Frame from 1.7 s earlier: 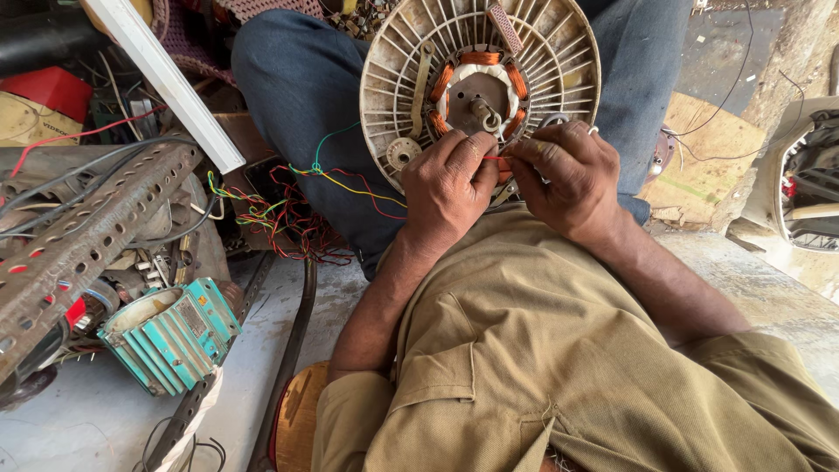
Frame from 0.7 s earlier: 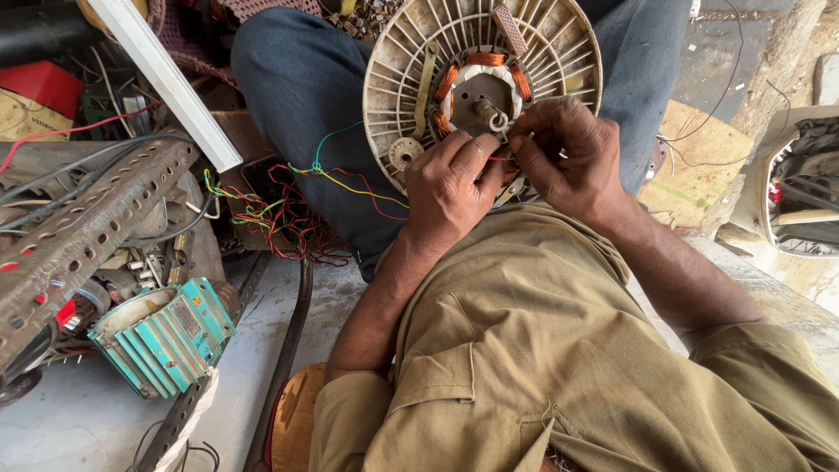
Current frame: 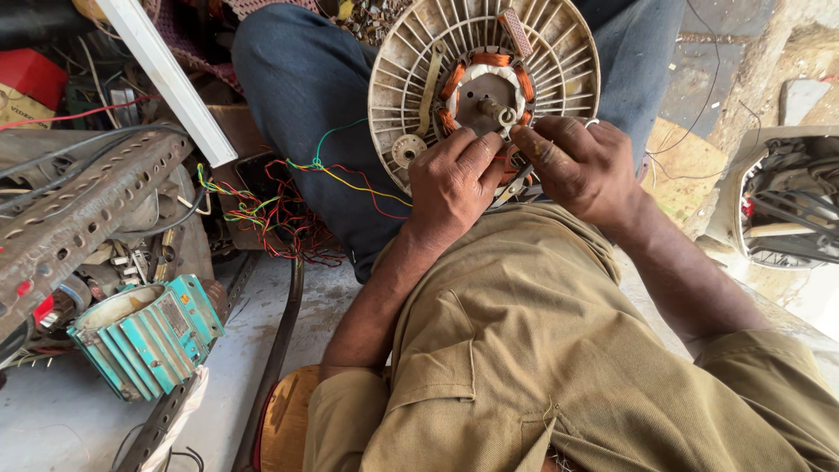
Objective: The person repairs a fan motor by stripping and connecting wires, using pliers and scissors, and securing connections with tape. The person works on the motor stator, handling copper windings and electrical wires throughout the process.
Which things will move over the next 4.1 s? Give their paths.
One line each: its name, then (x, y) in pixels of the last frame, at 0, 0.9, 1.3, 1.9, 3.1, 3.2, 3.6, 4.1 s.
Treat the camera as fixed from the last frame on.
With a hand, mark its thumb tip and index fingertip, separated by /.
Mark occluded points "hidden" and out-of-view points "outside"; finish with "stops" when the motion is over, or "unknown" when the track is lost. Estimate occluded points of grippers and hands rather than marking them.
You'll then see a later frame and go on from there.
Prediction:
right hand: (534, 150)/(518, 130) (532, 129)/(532, 120) (519, 138)/(520, 142) (516, 146)/(520, 110) (522, 150)/(517, 137) (524, 151)/(517, 133) (526, 136)/(522, 148) (518, 149)/(515, 132)

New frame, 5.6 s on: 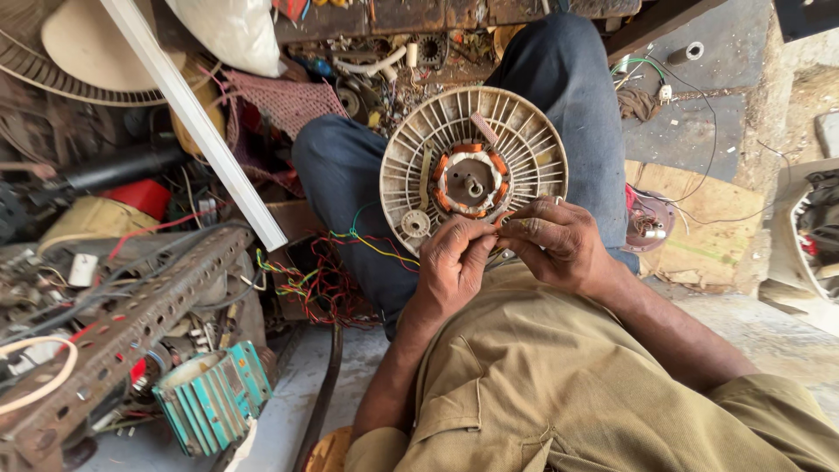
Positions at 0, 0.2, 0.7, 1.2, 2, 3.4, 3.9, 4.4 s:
red motor lead wire: (498, 229) (499, 237) (507, 249) (467, 255) stops
left hand: (492, 235)/(490, 226) (498, 244)/(495, 233) (506, 256)/(503, 249) (449, 242)/(447, 238) (409, 216)/(410, 212) (459, 260)/(440, 230) (448, 245)/(434, 222) (401, 209)/(392, 196)
right hand: (500, 248)/(502, 232) (513, 244)/(513, 237) (523, 261)/(528, 254) (572, 193)/(575, 189) (559, 146)/(566, 144) unknown

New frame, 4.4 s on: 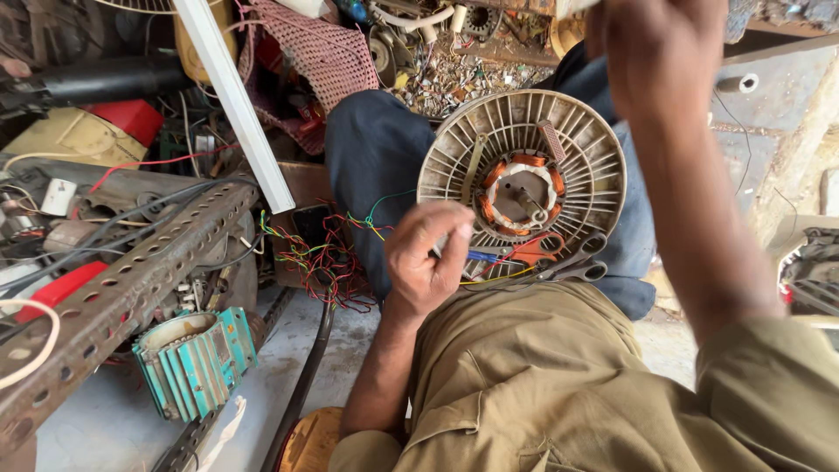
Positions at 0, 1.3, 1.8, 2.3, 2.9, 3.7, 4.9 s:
long white insulating sleeve: hidden (601, 277) (591, 274) (570, 272) (569, 259) (549, 255) (543, 250)
left hand: (472, 223)/(468, 209) (587, 289)/(587, 268) (593, 288)/(595, 277) (562, 270)/(558, 263) (553, 267)/(555, 253) (533, 259)/(532, 252) (530, 256)/(529, 247)

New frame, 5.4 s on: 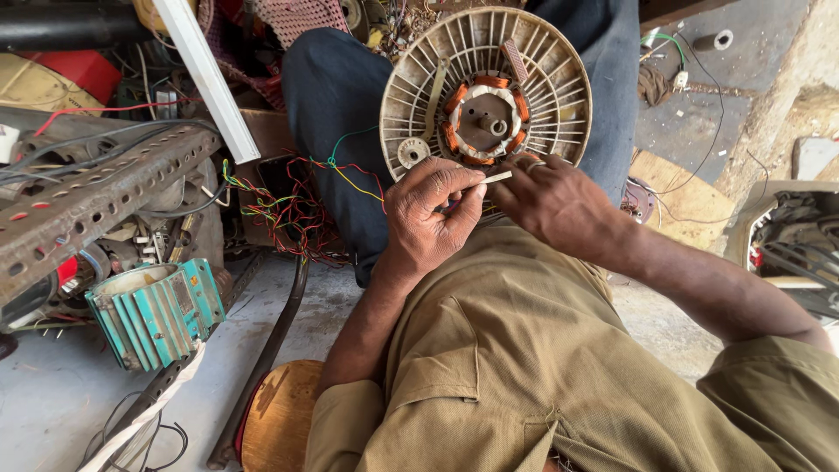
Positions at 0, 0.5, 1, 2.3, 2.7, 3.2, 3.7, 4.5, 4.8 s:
orange-handled scissors: (525, 212) (559, 235) (524, 238) (519, 236) (517, 235) (517, 234) (521, 246) (528, 252) (521, 253)
long white insulating sleeve: (494, 178) (503, 177) (513, 179) (495, 193) (500, 192) (508, 188) (509, 208) (514, 221) (512, 217)
left hand: (482, 186)/(479, 173) (489, 185)/(488, 172) (500, 188)/(496, 178) (508, 197)/(502, 188) (506, 198)/(504, 191) (513, 193)/(514, 192) (520, 209)/(519, 210) (530, 224)/(527, 221) (525, 223)/(524, 222)
right hand: (520, 200)/(498, 180) (566, 262)/(544, 210) (535, 274)/(509, 222) (517, 264)/(507, 212) (520, 274)/(503, 228) (514, 273)/(502, 224) (528, 288)/(516, 251) (527, 297)/(519, 251) (521, 294)/(503, 249)

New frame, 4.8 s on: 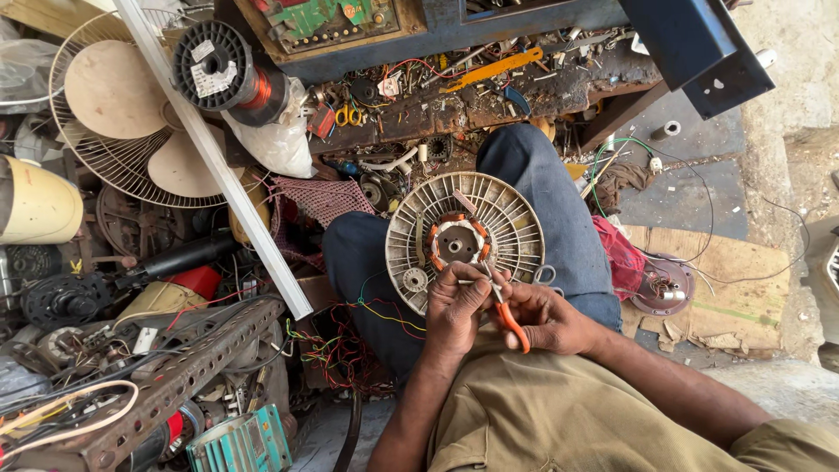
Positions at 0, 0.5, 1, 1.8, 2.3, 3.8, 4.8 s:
orange-handled scissors: (506, 312) (563, 202) hidden hidden hidden hidden hidden
long white insulating sleeve: (472, 282) (398, 98) hidden hidden hidden hidden hidden
red motor lead wire: hidden (460, 285) (460, 285) (460, 285) (460, 285) (480, 273) (485, 275)
left hand: (483, 283)/(483, 283) (418, 102)/(409, 81) outside (469, 282)/(461, 267) (475, 296)/(470, 286) (473, 280)/(467, 276) (480, 279)/(474, 270)
right hand: (507, 344)/(484, 311) (557, 219)/(555, 181) (557, 94)/(562, 102) (495, 275)/(490, 270) (489, 293)/(486, 283) (492, 275)/(496, 268) (491, 279)/(494, 272)

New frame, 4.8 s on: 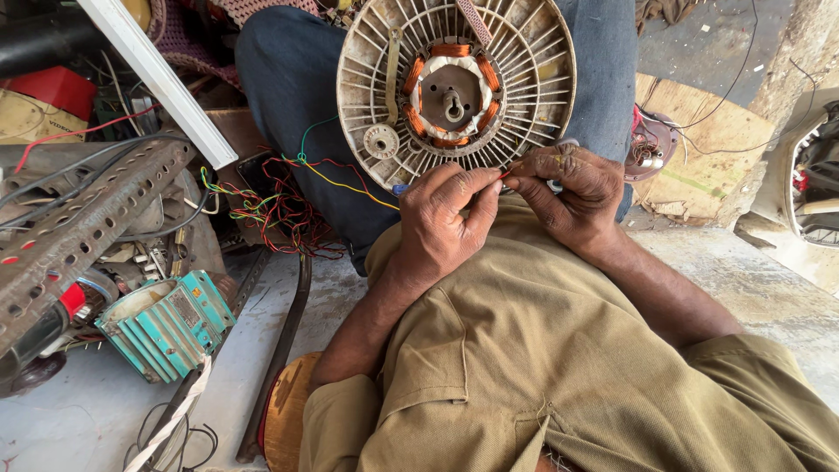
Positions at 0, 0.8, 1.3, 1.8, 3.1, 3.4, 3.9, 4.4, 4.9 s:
short white sleeve piece: hidden hidden hidden hidden (524, 186) (511, 176) (503, 173) stops
red motor lead wire: (503, 176) (501, 170) (505, 171) (503, 171) (508, 174) (506, 176) (499, 170) (487, 176) (482, 175)
right hand: (510, 182)/(518, 173) (509, 177)/(513, 163) (511, 176)/(512, 168) (509, 182)/(514, 168) (545, 157)/(549, 142) (528, 170)/(526, 152) (520, 173)/(521, 161) stops

